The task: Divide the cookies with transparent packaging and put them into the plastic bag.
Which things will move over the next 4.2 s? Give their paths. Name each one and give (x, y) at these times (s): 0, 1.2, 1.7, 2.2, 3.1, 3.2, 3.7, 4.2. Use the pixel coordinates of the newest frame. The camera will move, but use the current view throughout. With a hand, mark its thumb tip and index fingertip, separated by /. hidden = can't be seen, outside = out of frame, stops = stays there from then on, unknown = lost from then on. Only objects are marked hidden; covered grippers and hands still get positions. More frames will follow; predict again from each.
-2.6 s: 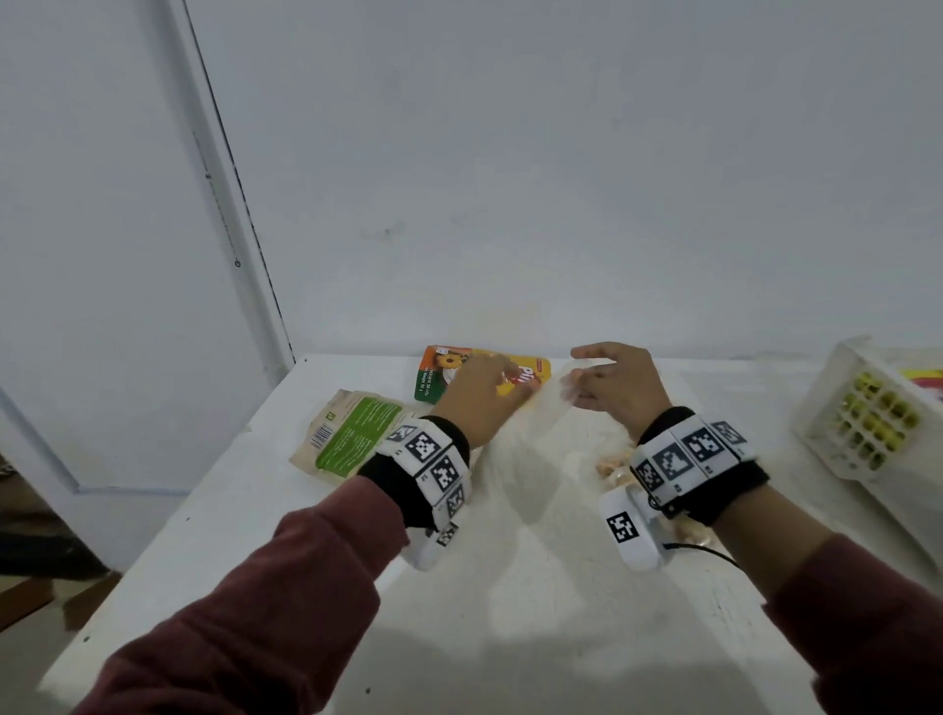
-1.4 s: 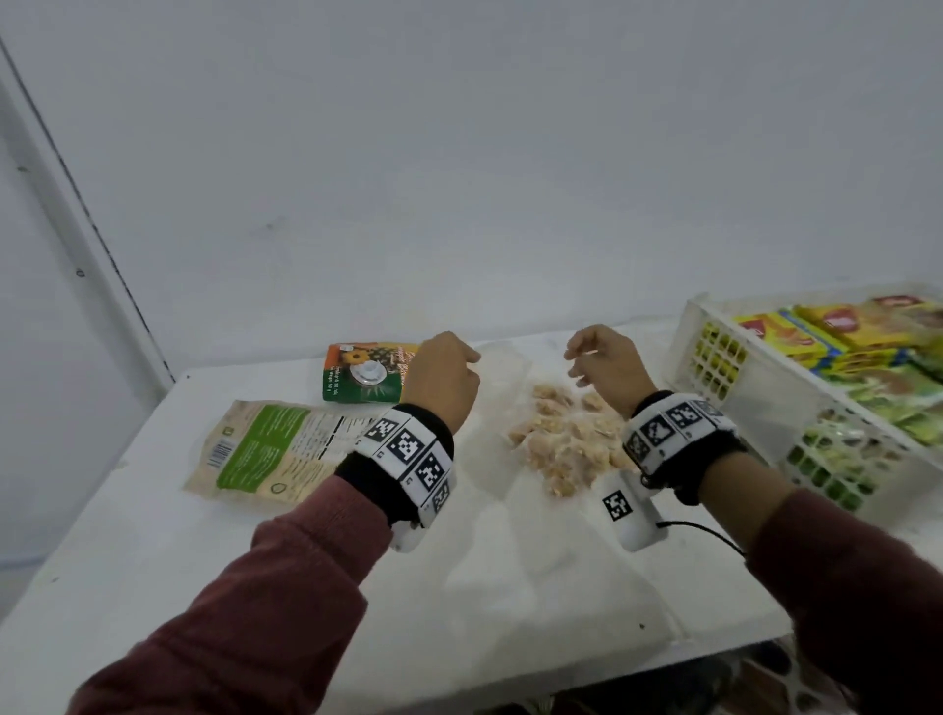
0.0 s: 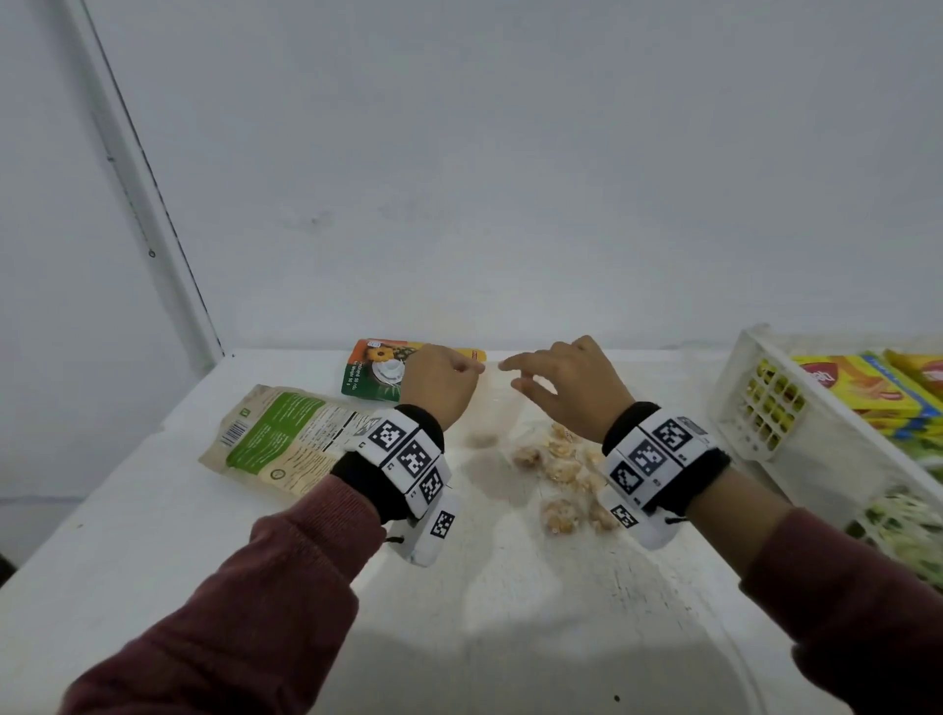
clear plastic bag: (486, 413) (481, 414) (478, 422) (470, 432) (474, 430) (475, 430) (490, 418) (490, 415)
cookie in clear wrapper: hidden hidden (518, 449) (491, 396) (493, 397) (487, 410) (478, 444) (482, 442)
left hand: (469, 360)/(480, 361) (454, 399)/(463, 392) (453, 417)/(465, 393) (457, 412)/(469, 386) (460, 406)/(472, 380) (462, 405)/(473, 379) (465, 397)/(476, 373) (464, 378)/(477, 370)
right hand: (516, 377)/(503, 366) (550, 501)/(533, 486) (517, 457)/(517, 439) (493, 397)/(490, 387) (495, 391)/(481, 375) (488, 400)/(475, 370) (556, 492)/(553, 454) (561, 395)/(547, 404)

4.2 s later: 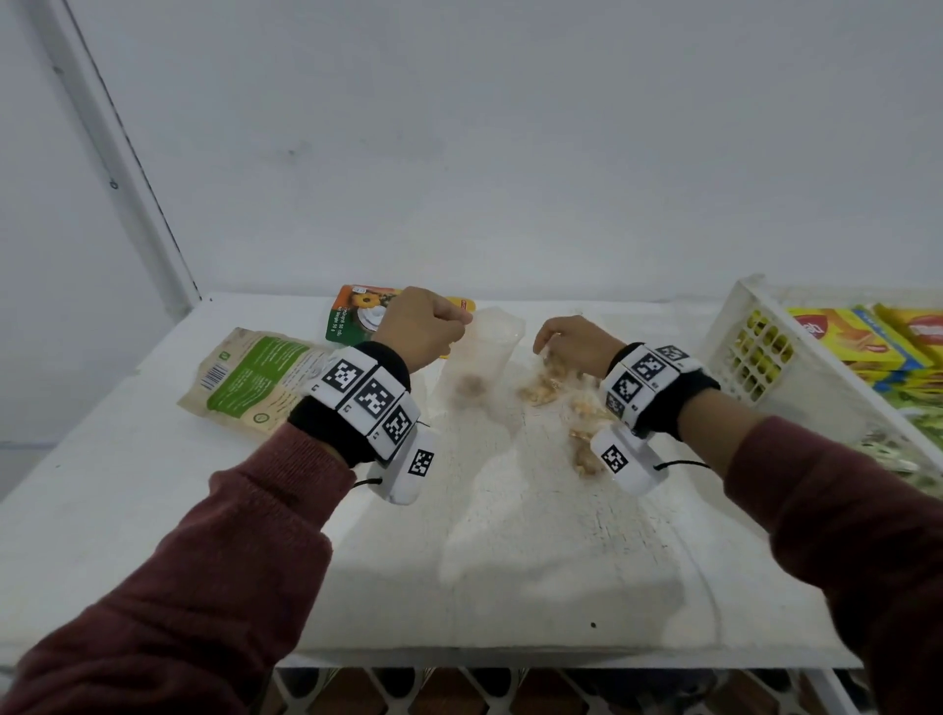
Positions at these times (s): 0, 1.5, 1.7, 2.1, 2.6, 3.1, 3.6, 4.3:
clear plastic bag: (479, 361) (463, 371) (463, 369) (459, 378) (465, 352) (481, 350) (494, 357) (487, 368)
cookie in clear wrapper: (470, 388) (459, 400) (458, 401) (452, 409) (459, 406) (467, 403) (480, 407) (473, 395)
cookie in clear wrapper: (557, 369) (502, 318) (489, 291) (471, 348) (467, 338) (472, 329) (483, 328) (482, 362)
left hand: (453, 322)/(466, 315) (440, 339)/(454, 320) (437, 339)/(450, 319) (440, 333)/(451, 318) (495, 390)/(471, 335) (487, 377)/(491, 364) (509, 357)/(499, 356) (488, 315)/(487, 333)
right hand: (551, 343)/(536, 352) (465, 332)/(460, 312) (481, 287)/(468, 270) (450, 353)/(456, 330) (479, 313)/(484, 306) (473, 315)/(495, 306) (490, 310)/(503, 306) (488, 327)/(493, 320)

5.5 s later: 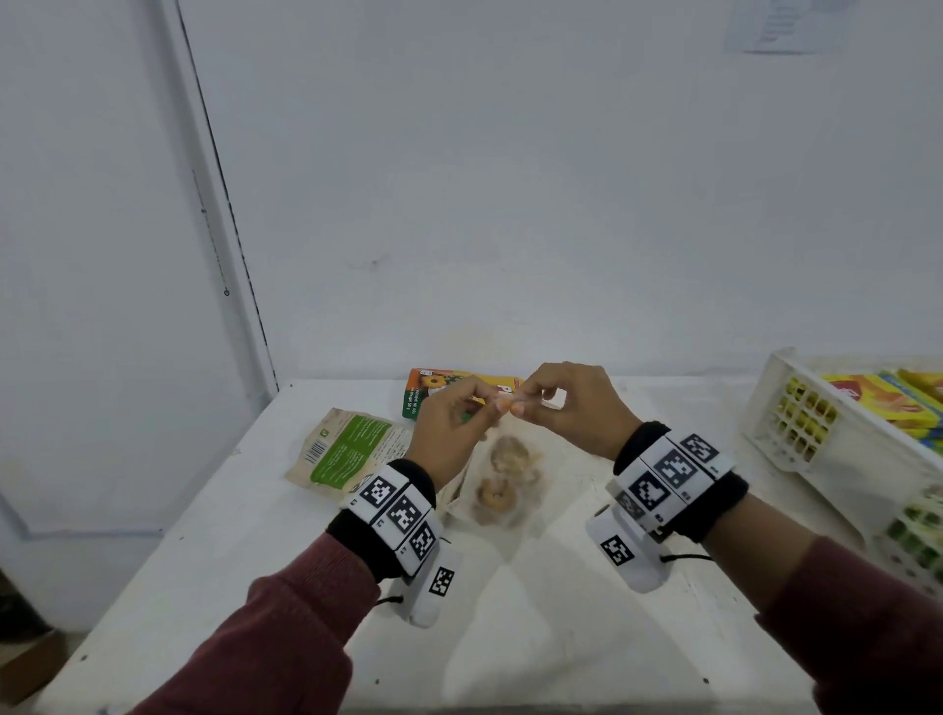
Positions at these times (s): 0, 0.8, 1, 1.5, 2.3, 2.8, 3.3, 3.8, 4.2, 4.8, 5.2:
clear plastic bag: (502, 469) (506, 486) (531, 478) (647, 475) (834, 568) (863, 583) (841, 576) stops
clear plastic bag: hidden hidden hidden (484, 477) (484, 477) (484, 477) (484, 477) (484, 477) (477, 484) (513, 463) (530, 451)
cookie in clear wrapper: (495, 495) (497, 511) (519, 497) (605, 501) hidden hidden hidden hidden hidden hidden hidden
cookie in clear wrapper: (510, 456) (519, 477) (537, 467) (629, 469) hidden hidden hidden hidden hidden hidden hidden
left hand: (504, 399)/(502, 408) (523, 423)/(513, 433) (539, 423)/(534, 429) (616, 406)/(616, 414) (824, 556)/(795, 491) (830, 598)/(807, 523) (779, 499)/(755, 461) (456, 528)/(435, 477) (429, 530)/(438, 465) (432, 525)/(441, 475) (513, 393)/(492, 427)
right hand: (507, 404)/(513, 403) (551, 437)/(565, 446) (565, 431)/(575, 435) (681, 440)/(694, 448) (837, 569)/(828, 527) (841, 588)/(819, 529) (794, 550)/(761, 476) (479, 478)/(498, 472) (472, 472)/(484, 477) (509, 429)/(506, 443) (524, 423)/(541, 426)

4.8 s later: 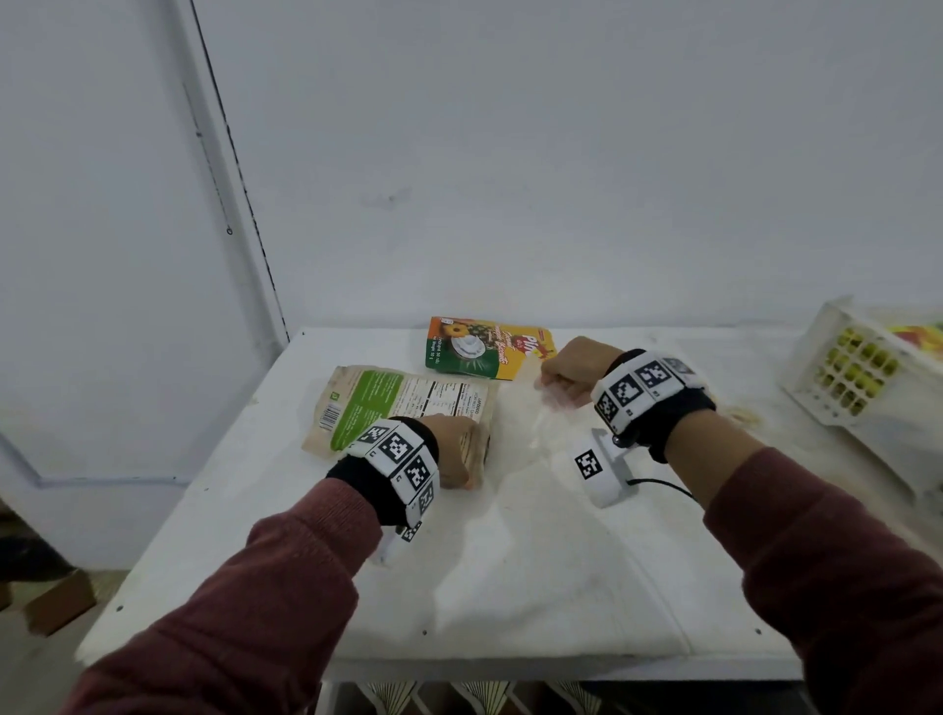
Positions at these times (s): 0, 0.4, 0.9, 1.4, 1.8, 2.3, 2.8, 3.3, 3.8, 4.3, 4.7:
clear plastic bag: (548, 416) (573, 403) (643, 400) (676, 404) (658, 404) (645, 381) (643, 393) (657, 400) (668, 397) stops
cookie in clear wrapper: hidden hidden hidden (726, 469) (726, 469) (734, 423) (745, 366) (706, 363) (691, 416) (685, 427) (684, 429)
left hand: (466, 478)/(472, 427) (563, 341)/(538, 377) (630, 350)/(642, 365) (670, 403)/(682, 350) (658, 366)/(668, 363) (627, 348)/(630, 345) (624, 346)/(648, 353) (661, 356)/(668, 342) (648, 350)/(670, 348) (646, 352)/(641, 332) (647, 354)/(644, 331)
right hand: (546, 380)/(543, 395) (571, 373)/(588, 377) (669, 378)/(672, 322) (704, 381)/(695, 359) (691, 360)/(666, 358) (689, 489)/(696, 463) (724, 354)/(718, 352) (698, 356)/(688, 349) (703, 378)/(696, 371) (722, 387)/(708, 383) (690, 432)/(675, 423)

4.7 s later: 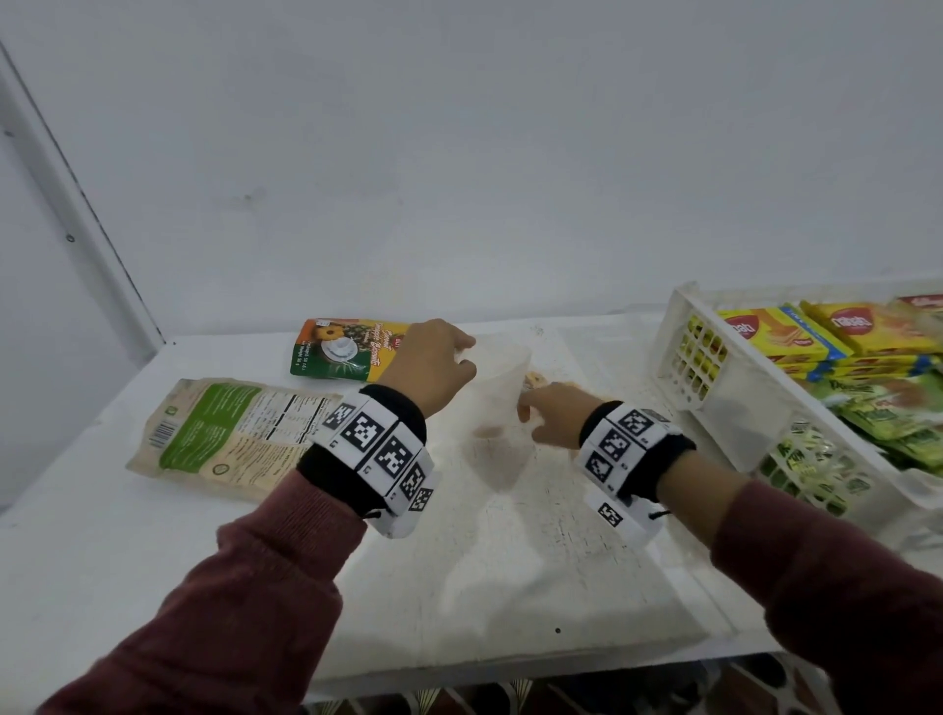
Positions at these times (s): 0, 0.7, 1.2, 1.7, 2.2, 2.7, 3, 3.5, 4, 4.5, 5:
clear plastic bag: (494, 392) (501, 394) (488, 410) (477, 401) (473, 393) (476, 395) (481, 393) (478, 397) (459, 415) (457, 412) (451, 413)
cookie in clear wrapper: (488, 432) (495, 438) (491, 444) (468, 425) (455, 425) (463, 426) (468, 426) (464, 428) (455, 440) (447, 436) (434, 442)
cookie in clear wrapper: (582, 453) (587, 456) (496, 352) (478, 333) (457, 415) (463, 415) (469, 415) (465, 418) (458, 431) (452, 422) hidden
cookie in clear wrapper: hidden hidden hidden (523, 417) (523, 417) (523, 417) (523, 417) (492, 393) (464, 372) (452, 337) (449, 397)
left hand: (463, 355)/(471, 330) (483, 358)/(487, 343) (476, 363)/(476, 339) (468, 367)/(469, 342) (468, 366)/(464, 338) (469, 361)/(466, 340) (474, 360)/(469, 338) (460, 365)/(465, 342) (452, 379)/(457, 358) (448, 379)/(455, 355) (449, 365)/(452, 345)
right hand: (535, 428)/(527, 418) (585, 450)/(587, 437) (489, 354)/(509, 338) (481, 329)/(463, 312) (523, 349)/(516, 340) (541, 373)/(527, 373) (561, 377)/(581, 390) (555, 439)/(569, 414) (468, 366)/(469, 370) (465, 314)/(456, 317) (452, 404)/(454, 378)

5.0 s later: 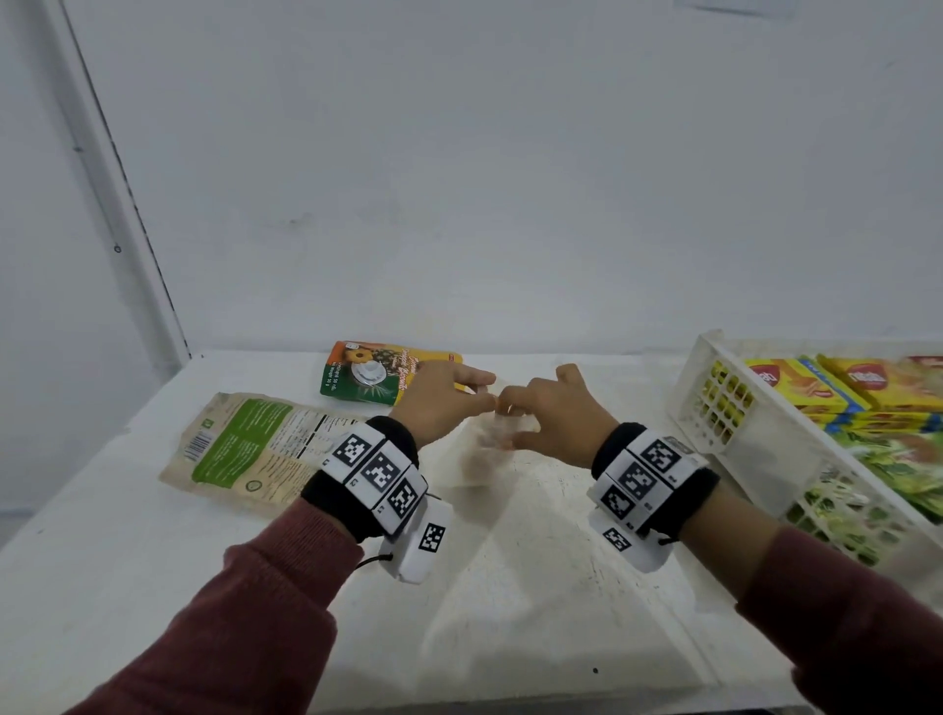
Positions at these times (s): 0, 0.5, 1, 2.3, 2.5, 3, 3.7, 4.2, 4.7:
clear plastic bag: (491, 442) (515, 402) (525, 398) (530, 415) (519, 418) (518, 432) (454, 446) (420, 454) (428, 463)
cookie in clear wrapper: (479, 470) (518, 458) (520, 458) (546, 474) (528, 471) (517, 475) (446, 483) (410, 490) (416, 498)
cookie in clear wrapper: hidden hidden hidden (534, 450) (517, 454) (517, 446) (444, 461) (410, 466) (417, 475)
cookie in clear wrapper: (504, 427) (525, 391) (538, 381) (533, 398) (517, 392) (517, 415) (441, 441) (392, 451) (399, 464)
left hand: (492, 396)/(493, 376) (527, 442)/(518, 404) (566, 413)/(542, 401) (557, 415)/(550, 407) (537, 405)/(533, 407) (493, 378)/(508, 383) (449, 386)/(448, 398) (411, 394)/(414, 404) (413, 396)/(413, 409)
right hand: (493, 434)/(494, 408) (525, 366)/(514, 357) (537, 353)/(532, 344) (545, 362)/(522, 345) (537, 360)/(525, 351) (524, 386)/(530, 389) (461, 396)/(463, 394) (429, 402)/(430, 409) (432, 412)/(432, 409)

